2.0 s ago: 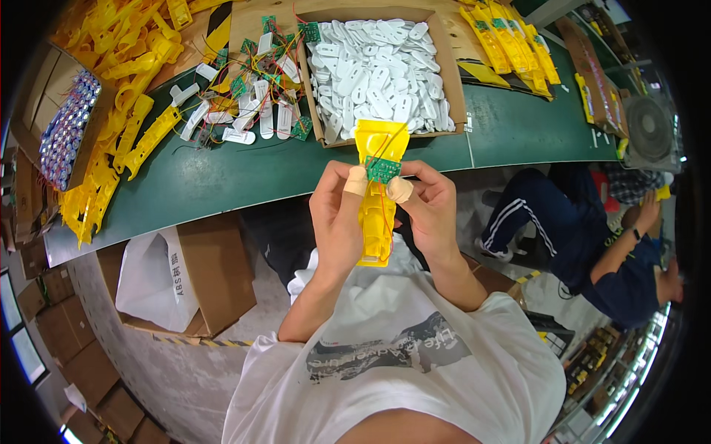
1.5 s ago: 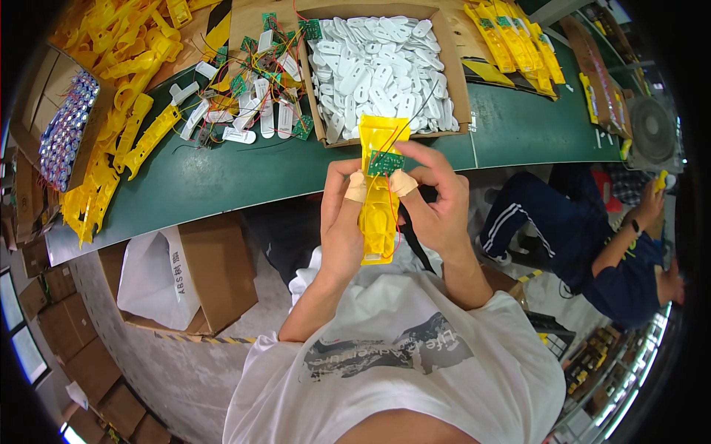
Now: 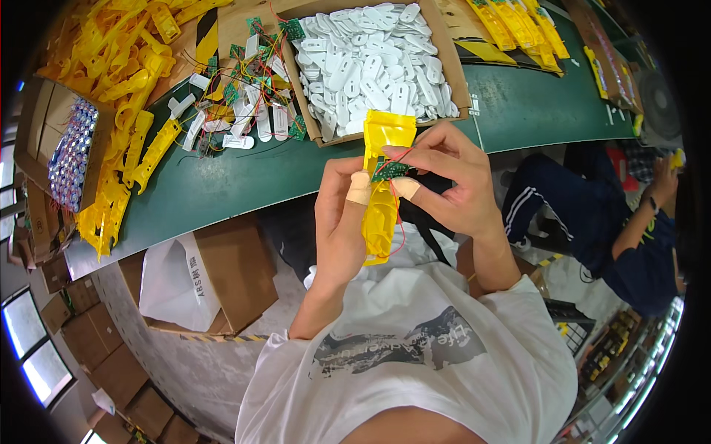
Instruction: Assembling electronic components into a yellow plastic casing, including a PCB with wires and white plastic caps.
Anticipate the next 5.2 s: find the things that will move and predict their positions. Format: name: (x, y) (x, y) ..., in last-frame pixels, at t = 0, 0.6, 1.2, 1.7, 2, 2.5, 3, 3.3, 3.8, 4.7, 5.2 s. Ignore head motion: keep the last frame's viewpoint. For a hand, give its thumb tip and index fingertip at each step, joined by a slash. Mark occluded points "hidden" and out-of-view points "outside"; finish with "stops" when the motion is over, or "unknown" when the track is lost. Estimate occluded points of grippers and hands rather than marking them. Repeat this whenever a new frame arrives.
yellow plastic casing: (382, 191) (380, 196) (376, 191) (364, 197) (346, 209) (331, 206) (338, 171) (340, 172) (358, 169) (356, 185) (351, 178)
green circuit board with wires: (390, 170) (387, 174) (375, 171) (360, 177) (338, 186) (318, 183) (343, 168) (344, 169) (366, 171) (356, 174) (353, 162)
white plastic cap: hidden hidden hidden hidden hidden hidden (361, 154) (362, 160) (377, 169) (372, 170) (366, 164)
left hand: (361, 179)/(370, 165) (361, 184)/(370, 172) (358, 178)/(364, 171) (348, 186)/(347, 181) (320, 195)/(331, 189) (324, 189)/(313, 161) (339, 178)/(333, 147) (343, 176)/(337, 146) (354, 176)/(357, 162) (353, 174)/(352, 161) (348, 164)/(346, 150)
right hand: (401, 187)/(392, 147) (401, 189)/(391, 158) (391, 184)/(378, 156) (378, 185)/(386, 119) (372, 180)/(364, 120) (390, 66)/(394, 55) (372, 174)/(366, 156) (374, 178)/(367, 164) (384, 186)/(375, 169) (376, 194)/(366, 175) (370, 191)/(362, 146)

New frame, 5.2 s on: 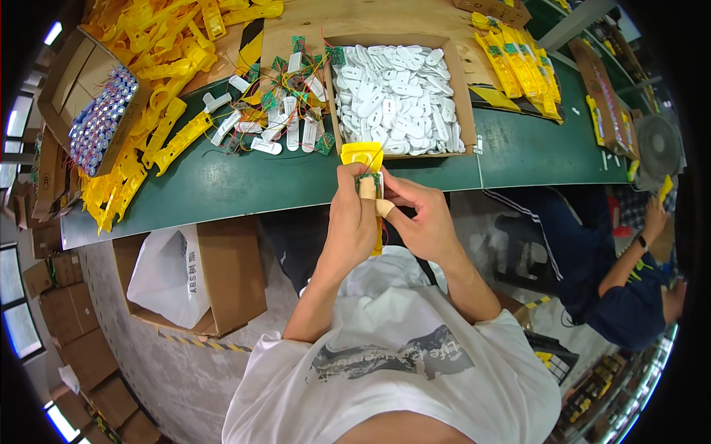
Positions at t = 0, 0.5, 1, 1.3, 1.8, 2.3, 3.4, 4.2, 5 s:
yellow plastic casing: (367, 194) (375, 193) (394, 182) (425, 180) (548, 63) hidden hidden hidden hidden
green circuit board with wires: (370, 181) (378, 187) (407, 176) (424, 169) (545, 56) hidden hidden hidden hidden
yellow plastic casing: hidden hidden hidden hidden hidden (260, 7) (293, 268) (309, 132) (273, 145)
green circuit board with wires: hidden hidden hidden hidden hidden hidden hidden (415, 74) (368, 101)
left hand: (366, 181)/(365, 170) (377, 189)/(377, 179) (395, 188)/(397, 178) (408, 148)/(419, 141) (417, 246)/(421, 208) (254, 9)/outside (284, 254)/(292, 242) (327, 132)/(312, 107) (298, 132)/(281, 124)
right hand: (382, 208)/(380, 168) (392, 205)/(389, 171) (416, 213)/(417, 171) (432, 206)/(445, 152) (539, 59)/(552, 58) (528, 106)/(528, 94) (333, 26)/(319, 12) (412, 57)/(408, 33) (376, 96)/(365, 94)

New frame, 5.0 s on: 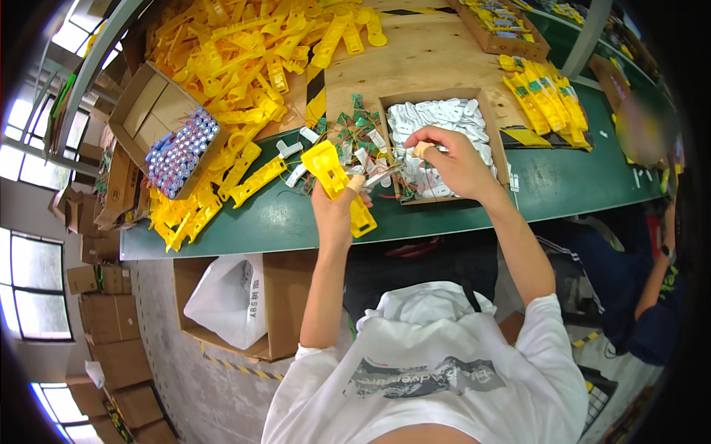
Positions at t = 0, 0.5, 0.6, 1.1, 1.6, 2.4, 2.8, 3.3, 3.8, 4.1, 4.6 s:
yellow plastic casing: (340, 189) (366, 191) (366, 193) (330, 209) (322, 188) (335, 191) (352, 229) (337, 245) (371, 297) (373, 263) (356, 251)
green circuit board with wires: (416, 152) (397, 201) (400, 198) (386, 167) (372, 122) (369, 85) (446, 239) hidden hidden hidden hidden
left hand: (360, 178)/(346, 171) (385, 198)/(378, 179) (388, 196)/(381, 182) (350, 198)/(336, 193) (343, 180)/(331, 171) (338, 171)/(337, 163) (370, 225)/(365, 215) (346, 243)/(342, 227) (378, 324)/(385, 297) (374, 295)/(377, 267) (359, 250)/(369, 235)
right hand: (421, 148)/(413, 147) (410, 202)/(411, 186) (409, 204)/(410, 188) (388, 172)/(392, 162) (370, 123)/(374, 121) (379, 68)/(369, 70) (446, 252)/(433, 225) (430, 251)/(421, 270) (423, 253)/(415, 267) (427, 239)/(407, 257) (412, 253)/(407, 242)

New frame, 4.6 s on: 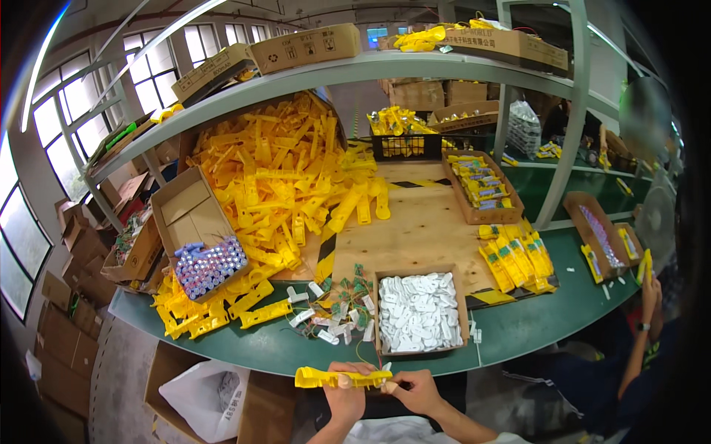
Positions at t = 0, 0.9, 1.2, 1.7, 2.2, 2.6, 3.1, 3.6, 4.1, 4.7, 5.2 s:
yellow plastic casing: (343, 380) (372, 397) (378, 394) (338, 354) (355, 312) (357, 335) (373, 353) (376, 361) (361, 369) (349, 377) (379, 371)
green circuit board with wires: hidden hidden hidden hidden (432, 372) (425, 359) (403, 362) (403, 360) (399, 355) (363, 372) (393, 363)
left hand: (346, 378)/(355, 371) (391, 398)/(383, 387) (398, 392)/(383, 380) (356, 355)/(329, 339) (373, 319)/(349, 300) (373, 346)/(353, 317) (397, 365)/(378, 339) (393, 363)/(381, 349) (380, 364)/(356, 340) (358, 378)/(354, 377) (384, 369)/(359, 348)
right hand: (386, 388)/(383, 381) (406, 395)/(404, 377) (403, 383)/(397, 371) (392, 383)/(384, 367) (443, 364)/(423, 350) (448, 371)/(434, 358) (428, 366)/(417, 363) (412, 372)/(412, 353) (406, 355)/(409, 349) (376, 375)/(371, 367) (404, 365)/(401, 361)

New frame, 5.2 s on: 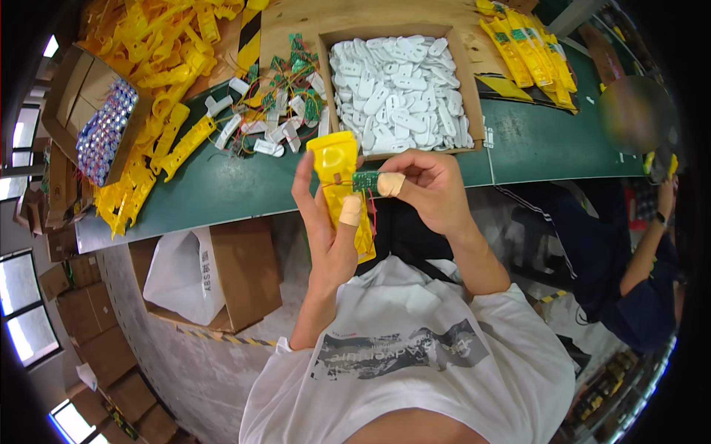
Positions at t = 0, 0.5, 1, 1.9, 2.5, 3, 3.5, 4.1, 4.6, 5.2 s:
yellow plastic casing: (345, 198) (349, 190) (357, 196) (360, 193) (362, 190) (354, 195) (352, 194) (363, 200) (358, 192) (372, 193)
green circuit board with wires: (366, 181) (353, 176) (373, 178) (361, 175) (359, 175) (346, 174) (347, 173) (360, 174) (356, 178) (372, 183)
white plastic cap: hidden hidden hidden hidden hidden (434, 127) (409, 149) (388, 193) (396, 179) (391, 178)
left hand: (352, 195)/(306, 161) (359, 199)/(313, 145) (352, 193)/(325, 150) (349, 181)/(328, 138) (346, 176)/(330, 136) (335, 178)/(334, 155) (327, 178)/(341, 154) (371, 185)/(356, 155) (380, 192)/(351, 157) (370, 199)/(368, 170)
right hand: (385, 184)/(379, 175) (370, 176)/(367, 170) (384, 178)/(386, 170) (381, 183)/(381, 174) (383, 182)/(378, 179) (433, 131)/(431, 123) (408, 160)/(395, 121) (400, 195)/(387, 176) (398, 194)/(388, 156) (393, 195)/(388, 157)

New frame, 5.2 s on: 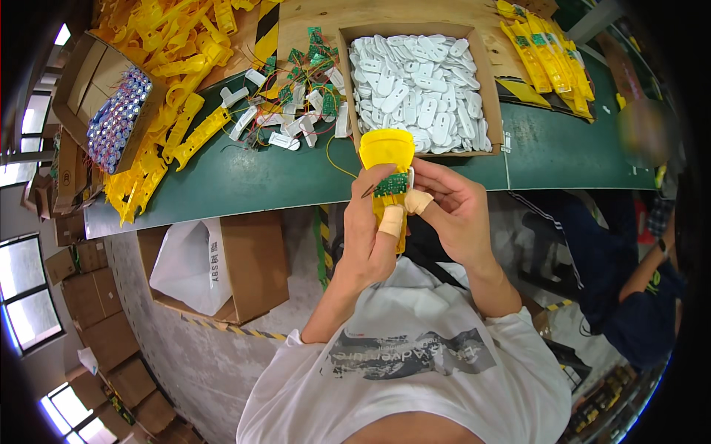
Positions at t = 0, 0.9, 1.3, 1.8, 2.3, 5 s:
yellow plastic casing: (390, 194) (396, 188) (403, 182) (430, 172) (605, 74) hidden
green circuit board with wires: (391, 184) (403, 176) (409, 172) (430, 163) (605, 62) hidden
white plastic cap: (410, 180) (415, 175) (421, 173) (448, 167) (611, 70) hidden
left hand: (388, 200)/(388, 170) (395, 178)/(396, 164) (405, 171)/(408, 159) (427, 166)/(427, 148) (506, 240)/(477, 144) (398, 241)/(407, 228)
right hand: (411, 197)/(407, 158) (418, 194)/(417, 158) (421, 195)/(425, 160) (448, 203)/(457, 154) (597, 82)/(602, 70) (420, 203)/(421, 184)

